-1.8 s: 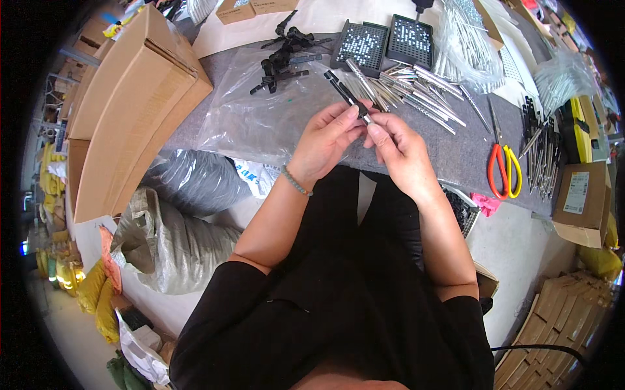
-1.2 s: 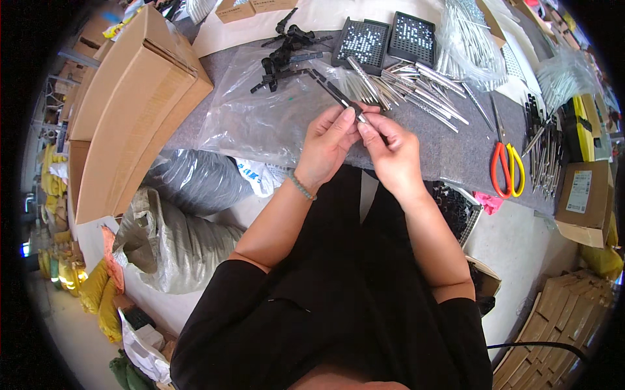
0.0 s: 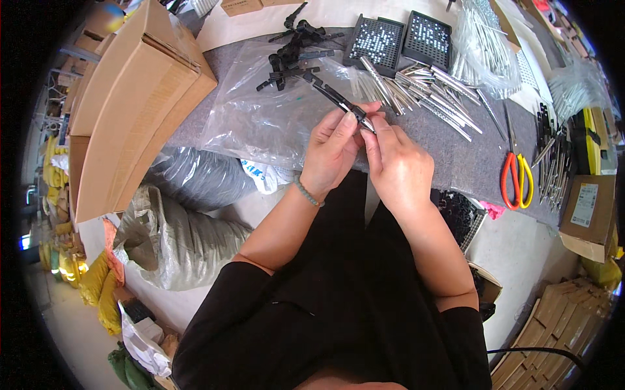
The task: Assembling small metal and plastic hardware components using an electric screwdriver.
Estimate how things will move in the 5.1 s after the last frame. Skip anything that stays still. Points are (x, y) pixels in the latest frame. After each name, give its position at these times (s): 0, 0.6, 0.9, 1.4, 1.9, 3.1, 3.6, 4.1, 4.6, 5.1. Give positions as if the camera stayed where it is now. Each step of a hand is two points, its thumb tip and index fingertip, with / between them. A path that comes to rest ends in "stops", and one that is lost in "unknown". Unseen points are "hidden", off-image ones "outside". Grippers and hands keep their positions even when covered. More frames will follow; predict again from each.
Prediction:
black and silver rod assembly: (342, 101) (341, 102) (340, 101) (361, 107) (545, 142) hidden hidden hidden hidden hidden
metal spring piece with thin wires: hidden hidden hidden hidden hidden hidden hidden hidden (509, 83) (480, 100)
black plastic stem part: hidden hidden hidden hidden hidden (310, 67) (316, 76) (313, 81) (309, 82) (311, 76)
left hand: (346, 116)/(368, 106) (340, 111)/(367, 107) (338, 111)/(365, 107) (336, 112)/(360, 103) (385, 173)/(399, 146) (310, 83)/(300, 83) (319, 93)/(304, 84) (315, 95)/(304, 86) (311, 93)/(299, 83) (308, 94)/(294, 82)
right hand: (366, 133)/(375, 120) (368, 139)/(378, 132) (364, 136)/(373, 128) (383, 137)/(390, 123) (533, 147)/(556, 153) (490, 61)/(493, 59) (477, 66)/(488, 66) (497, 47)/(498, 47) (511, 55)/(500, 52) (491, 52)/(496, 54)

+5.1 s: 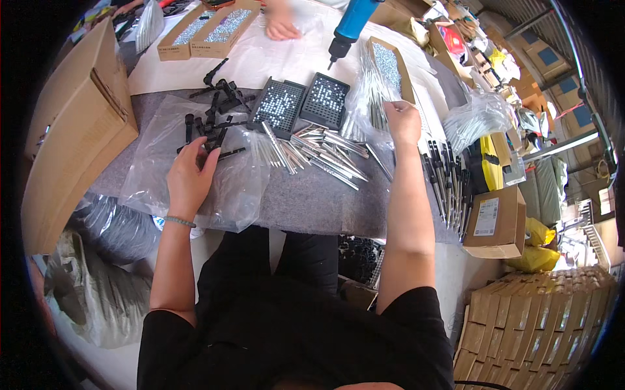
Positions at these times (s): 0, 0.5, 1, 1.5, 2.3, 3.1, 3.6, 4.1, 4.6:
metal spring piece with thin wires: (367, 152) (325, 180) (309, 185) (310, 165) (298, 171) (337, 185) (335, 185) stops
thin white plastic tube: hidden (303, 159) (288, 166) (265, 154) hidden (225, 42) (213, 41) (225, 29) (234, 23)
left hand: (216, 154)/(205, 140) (315, 171)/(322, 166) (299, 172)/(309, 168) (286, 158)/(294, 154) (285, 168)/(287, 162) (235, 46)/(245, 45) (227, 45)/(234, 44) (239, 32)/(243, 33) (246, 29)/(250, 29)
right hand: (385, 105)/(390, 106) (316, 182)/(314, 179) (303, 189)/(297, 190) (314, 171)/(308, 168) (298, 177)/(295, 174) (356, 146)/(345, 146) (356, 150)/(345, 151) (357, 154)/(346, 156) (360, 159)/(348, 161)

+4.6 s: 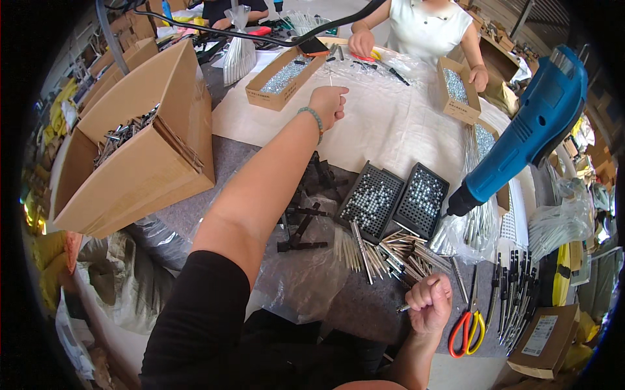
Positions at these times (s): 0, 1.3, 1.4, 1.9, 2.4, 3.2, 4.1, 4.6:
metal spring piece with thin wires: (404, 308) (403, 310) (403, 311) (405, 330) (375, 364) hidden (370, 364) (348, 366)
thin white plastic tube: (331, 81) (318, 81) (317, 83) (330, 222) (308, 308) (304, 312) (307, 313) (309, 306)
thin white plastic tube: hidden (330, 86) (330, 88) (346, 221) (327, 308) (322, 312) (325, 313) (324, 304)
left hand: (344, 91)/(349, 92) (330, 78)/(339, 81) (329, 84)/(338, 87) (340, 215)/(361, 217) (313, 302)/(342, 297) (307, 305)/(334, 300) (309, 306)/(336, 301) (315, 300)/(332, 298)
right hand: (441, 284)/(428, 283) (440, 289)/(426, 288) (440, 290)/(426, 289) (423, 294)/(420, 286) (373, 366)/(380, 363) unknown

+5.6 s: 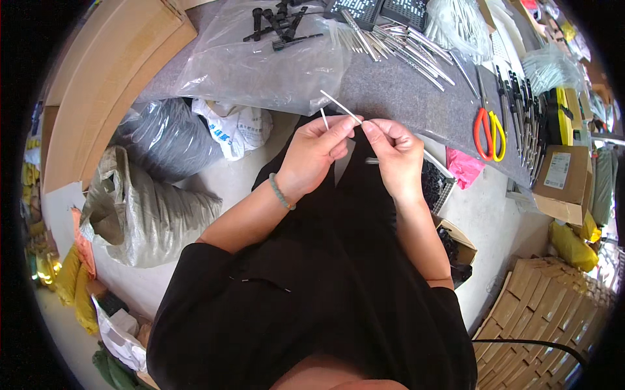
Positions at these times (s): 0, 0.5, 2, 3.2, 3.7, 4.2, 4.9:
metal spring piece with thin wires: (373, 160) (383, 156) (376, 126) hidden hidden hidden (395, 86)
thin white plastic tube: (324, 119) (308, 114) (321, 110) (295, 17) (272, 27) (304, 49) (289, 39)
thin white plastic tube: (341, 106) (324, 98) (343, 92) hidden hidden hidden (328, 54)
left hand: (341, 118)/(358, 118) (343, 111)/(353, 113) (361, 110)/(370, 108) (328, 8)/(328, 17) (304, 15)/(301, 13) (331, 41)/(327, 33) (283, 22)/(311, 24)
right hand: (365, 125)/(363, 125) (372, 129)/(372, 125) (367, 130)/(385, 103) (375, 32)/(371, 18) (328, 30)/(334, 26) (332, 43)/(334, 34) (339, 52)/(339, 46)

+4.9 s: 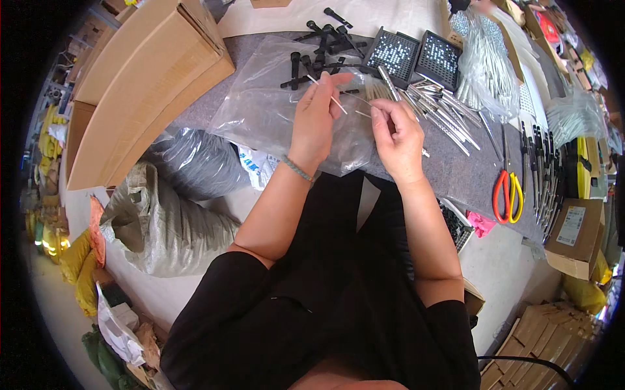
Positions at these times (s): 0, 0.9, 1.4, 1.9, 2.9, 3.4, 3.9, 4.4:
metal spring piece with thin wires: (424, 153) (426, 153) (394, 132) (393, 131) hidden hidden hidden hidden
thin white plastic tube: (327, 95) (334, 90) (326, 90) (331, 91) (367, 102) (375, 107) stops
thin white plastic tube: (363, 114) (371, 119) (363, 114) (369, 117) (378, 122) (360, 104) (369, 104) (375, 108)
left hand: (322, 76)/(348, 79) (343, 95)/(352, 91) (331, 94)/(341, 90) (337, 96)/(346, 92) (377, 113)/(379, 109) (373, 123)/(375, 122) (368, 107)/(374, 107) unknown
right hand: (374, 113)/(375, 108) (382, 107)/(383, 101) (372, 115)/(375, 108) (372, 114)/(376, 109) (392, 130)/(393, 120) (390, 126)/(391, 116) (394, 125)/(394, 119) (398, 128)/(399, 122)

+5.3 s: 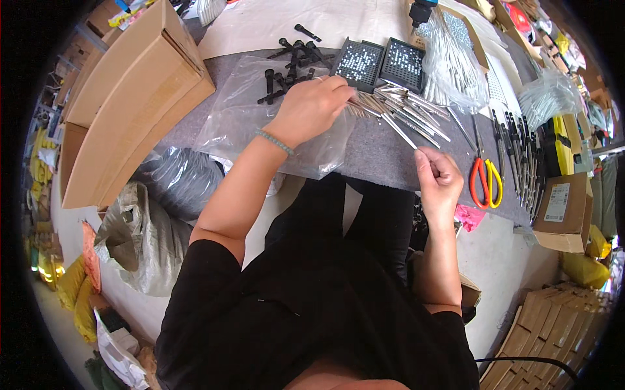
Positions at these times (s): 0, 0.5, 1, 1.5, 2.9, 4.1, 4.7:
wide silver metal tube: (364, 105) (360, 104) (361, 105) (361, 105) (361, 120) (343, 117) (341, 124)
metal spring piece with thin wires: hidden hidden hidden hidden (395, 147) (380, 135) (375, 138)
thin white plastic tube: (400, 131) (402, 128) (395, 130) hidden (318, 92) (302, 98) (299, 105)
thin white plastic tube: (398, 132) (396, 129) (394, 131) hidden (311, 93) (296, 102) (292, 109)
left hand: (342, 104)/(349, 96) (339, 105)/(346, 93) (339, 103)/(347, 93) (344, 105)/(351, 97) (359, 113)/(358, 114) (332, 112)/(340, 107) (332, 118)/(340, 115)
right hand: (417, 157)/(420, 153) (419, 154)/(422, 148) (414, 153)/(417, 148) (381, 131)/(381, 125) (382, 148)/(391, 133) (373, 147)/(385, 121) (373, 146)/(375, 138)

